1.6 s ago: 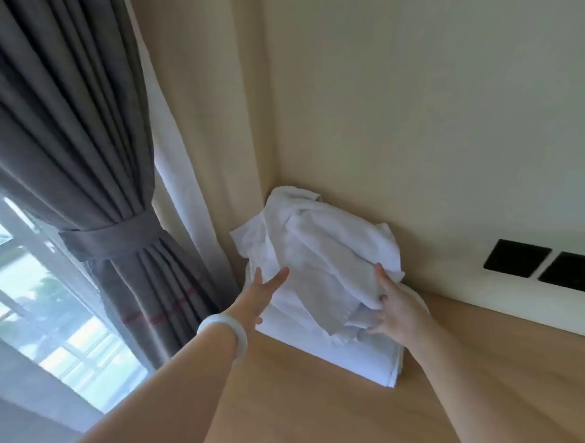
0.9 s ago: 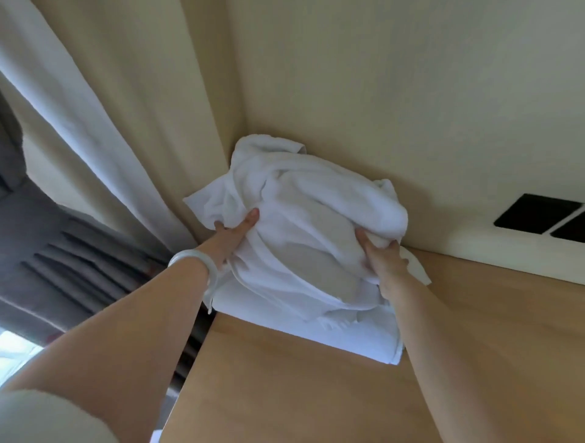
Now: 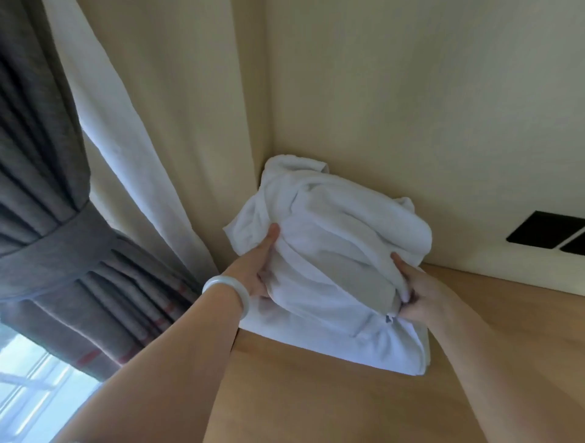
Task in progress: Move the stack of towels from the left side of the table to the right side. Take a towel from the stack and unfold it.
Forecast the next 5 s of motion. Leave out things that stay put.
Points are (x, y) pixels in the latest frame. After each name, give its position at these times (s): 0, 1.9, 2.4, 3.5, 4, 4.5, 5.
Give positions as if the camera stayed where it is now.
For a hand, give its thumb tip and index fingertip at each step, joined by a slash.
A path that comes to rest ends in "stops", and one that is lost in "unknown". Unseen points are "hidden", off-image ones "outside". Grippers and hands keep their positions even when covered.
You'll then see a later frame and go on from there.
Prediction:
pile of crumpled white towels: (334, 247) outside outside (552, 331) stops
small off-white towel: hidden (323, 246) (323, 246) (332, 249) outside (584, 257) (551, 284)
white towel: hidden hidden (404, 260) (404, 260) (404, 260) (389, 266) (512, 220)
left hand: (284, 218)/(271, 252) outside/(555, 152) (551, 293)/(504, 290) (341, 248)/(326, 239) outside (394, 273)/(386, 256) (561, 191)/outside
right hand: (383, 256)/(378, 269) outside outside (505, 261)/(514, 242) outside (536, 301)/(526, 248) (522, 224)/(520, 197)

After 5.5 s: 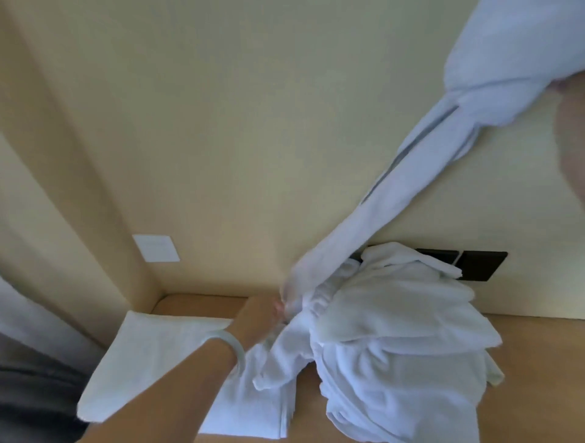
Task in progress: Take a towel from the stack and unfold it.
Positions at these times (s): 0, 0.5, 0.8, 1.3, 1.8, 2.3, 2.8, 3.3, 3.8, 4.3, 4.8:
pile of crumpled white towels: (398, 361) (398, 361) (398, 361) (398, 361) (398, 361) (398, 361) (412, 359) (423, 373) (431, 366) (476, 385) (473, 411)
small off-white towel: (388, 306) (388, 306) (388, 306) (388, 306) (388, 306) (388, 306) (388, 306) (388, 306) (438, 291) hidden hidden
white towel: (430, 151) (404, 270) (407, 276) (407, 276) (407, 276) (407, 276) (436, 287) (578, 429) stops
white towel with red logo: hidden hidden hidden hidden hidden hidden hidden hidden hidden (455, 337) (502, 315)
left hand: (279, 313)/(281, 320) (275, 334)/(273, 337) (281, 316)/(282, 310) (208, 349)/(200, 320) (206, 362)/(192, 330) (416, 320)/(388, 272) (479, 395)/(478, 350) (389, 350)/(365, 338) (443, 366)/(385, 317) (441, 286)/(443, 284) (519, 197)/(494, 175)

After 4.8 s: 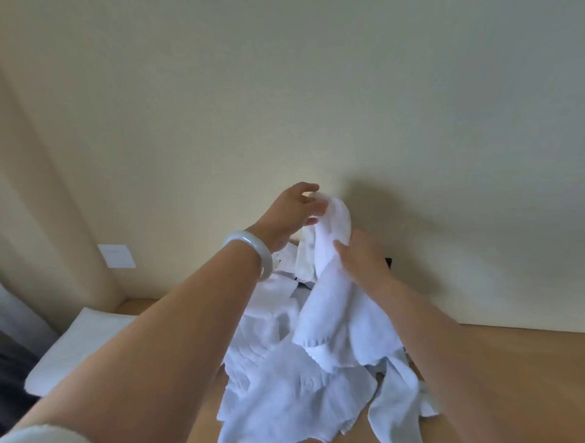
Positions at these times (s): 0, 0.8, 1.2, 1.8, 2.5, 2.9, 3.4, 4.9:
white towel with red logo: (340, 297) (334, 257) (316, 312) (378, 342) stops
white embossed hand towel: hidden hidden hidden (286, 308) (299, 263) (390, 185) (480, 224) outside
left hand: (324, 206)/(320, 192) (281, 257)/(287, 258) (287, 387)/(262, 328) (284, 218)/(293, 217) (320, 151)/(333, 154) (361, 99)/(384, 37) (335, 181)/(343, 181) outside/(548, 389)
right hand: (336, 238)/(339, 236) (366, 181)/(372, 187) (317, 310)/(318, 268) (328, 278)/(326, 278) (343, 219)/(359, 178) (544, 18)/(531, 11) outside outside

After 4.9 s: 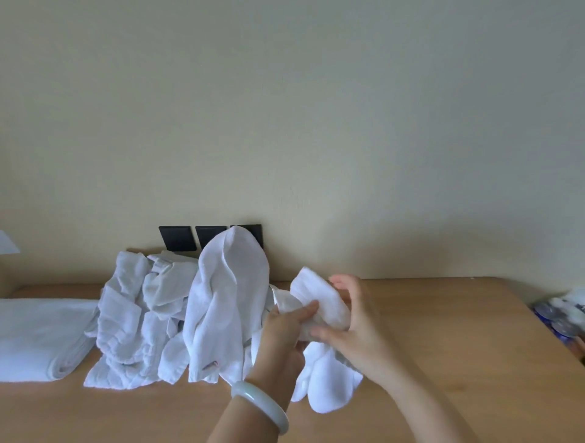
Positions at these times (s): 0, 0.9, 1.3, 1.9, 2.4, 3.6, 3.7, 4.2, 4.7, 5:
white embossed hand towel: (320, 338) (352, 349) (432, 344) (475, 376) (420, 399) (442, 385) (442, 382) (449, 386) (437, 352) (434, 308)
left hand: (323, 310)/(313, 304) (347, 304)/(355, 302) (360, 256)/(377, 264) (358, 225)/(355, 223) outside/(392, 432) (432, 387)/(436, 378) (437, 379)/(436, 373) (438, 364)/(443, 359) (415, 380)/(410, 375) (356, 327)/(359, 339)
right hand: (311, 328)/(325, 284) (388, 297)/(359, 289) (518, 259)/(506, 252) (513, 228)/(502, 219) (471, 433)/(451, 403) (449, 373)/(451, 369) (448, 372)/(446, 364) (446, 363)/(442, 345) (457, 277)/(464, 275) (490, 215)/(493, 209)

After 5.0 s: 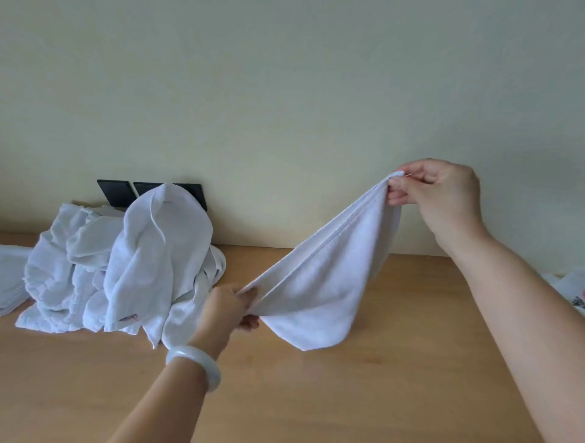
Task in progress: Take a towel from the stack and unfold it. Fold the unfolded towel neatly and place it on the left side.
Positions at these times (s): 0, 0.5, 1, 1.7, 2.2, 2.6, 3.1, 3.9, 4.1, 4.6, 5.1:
white embossed hand towel: (324, 279) (326, 215) (317, 186) (306, 343) (305, 345) (307, 345) (309, 358) (316, 385) stops
left hand: (255, 292)/(255, 303) (210, 124)/(227, 113) (235, 108)/(237, 98) (214, 438)/(223, 420) (274, 433)/(275, 415) (260, 433)/(262, 425) outside/(316, 433) (239, 368)/(233, 361) (242, 346)/(238, 346) (253, 334)/(253, 339) (247, 333)/(247, 342)
right hand: (394, 182)/(394, 175) (477, 135)/(476, 139) (445, 138)/(449, 137) outside/(402, 440) (322, 436)/(322, 431) (328, 437)/(325, 431) (399, 387)/(391, 377) (391, 375)/(398, 378) (403, 374)/(407, 375) (395, 356)/(398, 367) (403, 353)/(403, 368)

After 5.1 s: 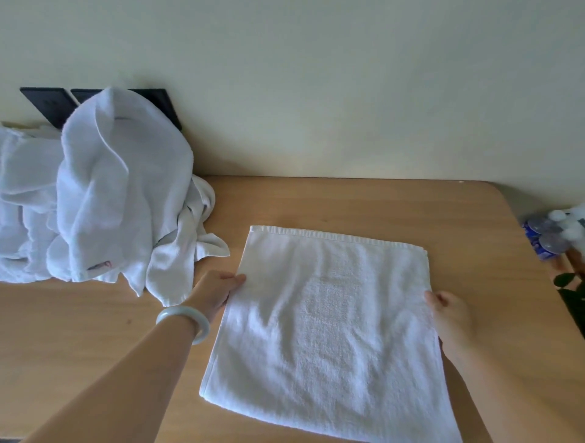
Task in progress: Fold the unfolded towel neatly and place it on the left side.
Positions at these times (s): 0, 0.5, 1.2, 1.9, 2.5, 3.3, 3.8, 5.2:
white embossed hand towel: (331, 331) (328, 321) (325, 317) (317, 309) (314, 287) (343, 285) (334, 284) (319, 290)
left hand: (245, 277)/(246, 286) (242, 281)/(233, 277) (255, 224)/(249, 234) (250, 227)/(247, 224) (376, 292)/(385, 274) (409, 245)/(401, 213) (423, 255)/(414, 233) (264, 331)/(241, 317)
right hand: (428, 293)/(426, 308) (416, 272)/(427, 283) (407, 250)/(415, 252) (398, 245)/(405, 244) (405, 212)/(396, 206) (451, 337)/(457, 363) (452, 361)/(467, 350) (265, 212)/(259, 208)

